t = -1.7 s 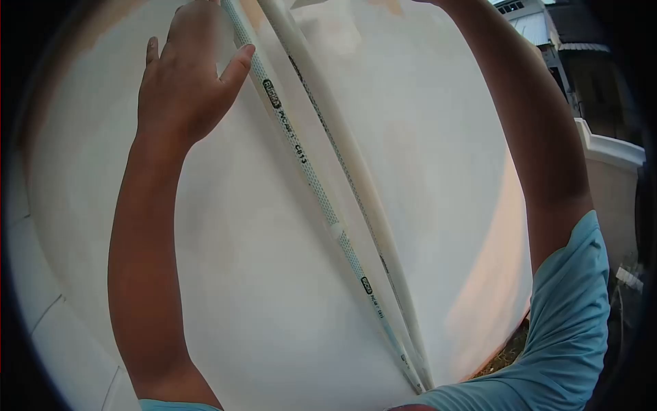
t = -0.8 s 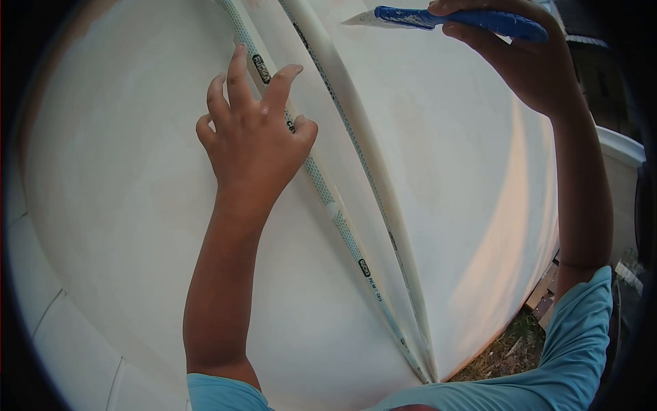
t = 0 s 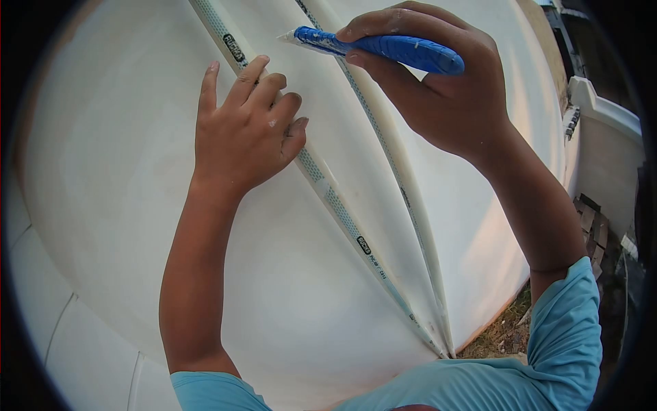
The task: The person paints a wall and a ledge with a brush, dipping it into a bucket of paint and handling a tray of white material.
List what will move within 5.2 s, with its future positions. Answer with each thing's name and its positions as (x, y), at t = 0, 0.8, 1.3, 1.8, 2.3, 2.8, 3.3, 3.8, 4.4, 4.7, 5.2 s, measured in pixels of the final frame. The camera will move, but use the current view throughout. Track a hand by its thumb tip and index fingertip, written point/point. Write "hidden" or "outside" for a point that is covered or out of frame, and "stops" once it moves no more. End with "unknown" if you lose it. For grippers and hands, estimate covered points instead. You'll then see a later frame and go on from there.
paintbrush with blue handle: (364, 46) outside (509, 55) (389, 302) outside outside outside outside outside outside outside
left hand: (292, 115)/(287, 107) (292, 116)/(284, 107) (307, 137)/(298, 130) (321, 390)/(315, 390) outside unknown
right hand: (362, 60)/(353, 37) outside (570, 157)/(593, 122) (426, 306)/(433, 284) outside outside outside outside outside outside outside

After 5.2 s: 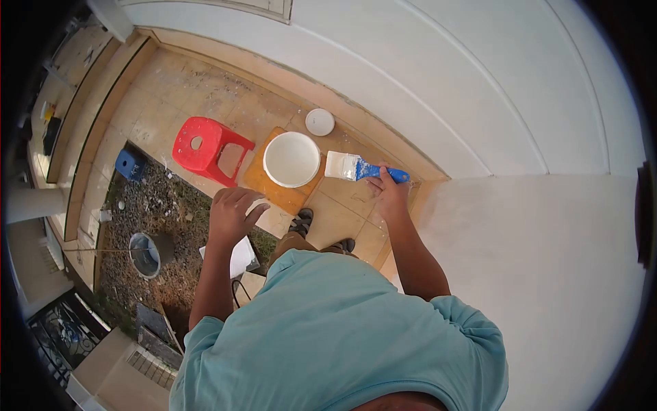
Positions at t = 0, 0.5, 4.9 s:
paintbrush with blue handle: (364, 170) (512, 298) hidden
left hand: (265, 207)/(260, 197) (413, 204)/(418, 197) unknown
right hand: (383, 171)/(379, 167) (515, 314)/(516, 307) unknown

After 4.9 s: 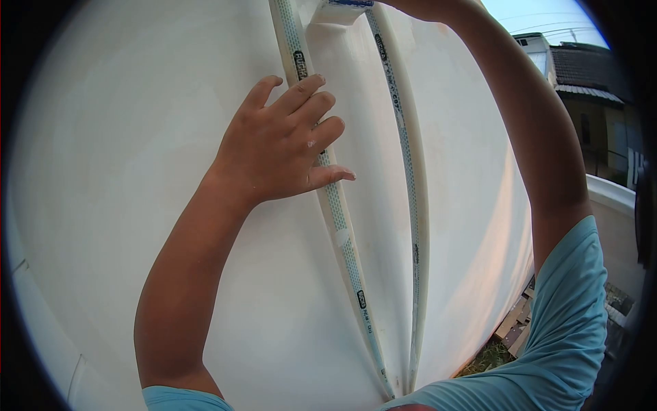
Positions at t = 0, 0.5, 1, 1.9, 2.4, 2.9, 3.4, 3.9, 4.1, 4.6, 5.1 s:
paintbrush with blue handle: (344, 7) (374, 44) (347, 12) outside (401, 37) (406, 23) (411, 10) (530, 279) (536, 344) (517, 401) outside
left hand: (344, 170)/(324, 129) (345, 170)/(326, 125) (345, 168)/(322, 127) (371, 153)/(364, 104) (374, 154)/(367, 105) unknown
right hand: outside (374, 44)/(365, 37) (347, 17)/(347, 17) outside (406, 31)/(396, 26) unknown

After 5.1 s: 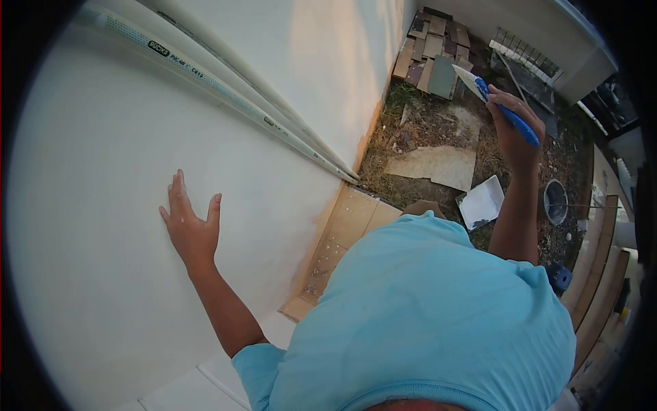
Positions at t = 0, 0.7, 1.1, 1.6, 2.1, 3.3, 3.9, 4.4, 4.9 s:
paintbrush with blue handle: (493, 101) (465, 58) (423, 27) (394, 21) (425, 37) outside hidden hidden hidden
left hand: (214, 197)/(183, 172) (266, 213)/(258, 209) (251, 166)/(251, 165) (288, 187)/(288, 189) (284, 160)/(282, 163) (265, 13)/(241, 5) outside outside outside
right hand: (492, 103)/(494, 95) (465, 63)/(462, 56) (425, 32)/(422, 26) (397, 24)/(395, 19) (427, 41)/(423, 34) outside unknown

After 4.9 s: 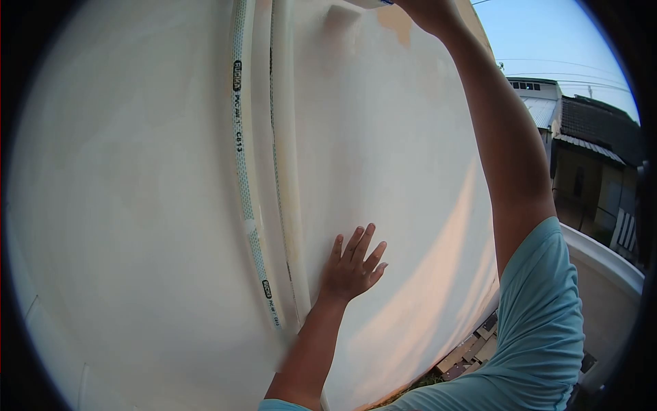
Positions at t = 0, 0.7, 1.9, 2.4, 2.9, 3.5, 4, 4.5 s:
paintbrush with blue handle: (372, 2) (382, 109) (493, 363) (505, 376) (488, 383) outside outside hidden
left hand: (383, 262)/(384, 242) (383, 264)/(379, 246) (388, 304)/(383, 304) (334, 379)/(329, 384) (330, 404)/(322, 410) outside unknown
right hand: outside (382, 119)/(374, 109) (492, 369)/(496, 363) (502, 382)/(505, 376) (487, 387)/(489, 381) outside outside unknown

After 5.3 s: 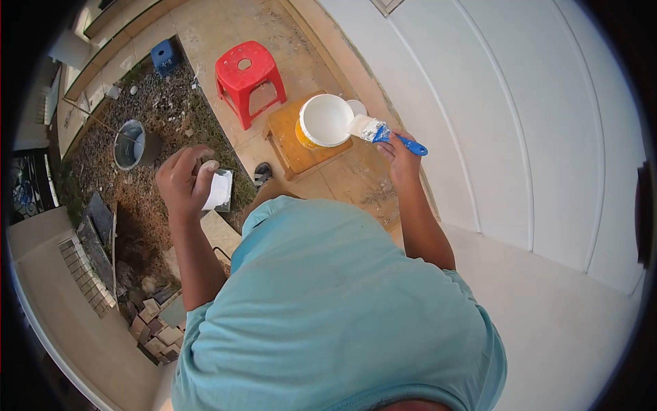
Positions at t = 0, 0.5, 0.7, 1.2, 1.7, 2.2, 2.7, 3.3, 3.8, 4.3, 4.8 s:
paintbrush with blue handle: (384, 135) (331, 124) (328, 122) (353, 126) (342, 142) (340, 145) (336, 141) (335, 138) (406, 168) (476, 316) (434, 363)
left hand: (218, 157)/(207, 151) (175, 175)/(167, 179) (177, 180)/(169, 186) (189, 180)/(179, 182) (192, 215)/(178, 214) (210, 236)/(192, 234) (211, 179)/(195, 175) (222, 67)/(216, 61) (297, 63)/(291, 56) (421, 191)/(414, 178) (470, 232)/(464, 222)
right hand: (392, 135)/(393, 131) (328, 128)/(333, 123) (325, 124)/(329, 120) (356, 129)/(357, 124) (353, 155)/(341, 147) (350, 155)/(339, 147) (345, 156)/(334, 144) (337, 150)/(334, 139) (416, 183)/(412, 175) (468, 324)/(476, 319) (425, 372)/(434, 367)

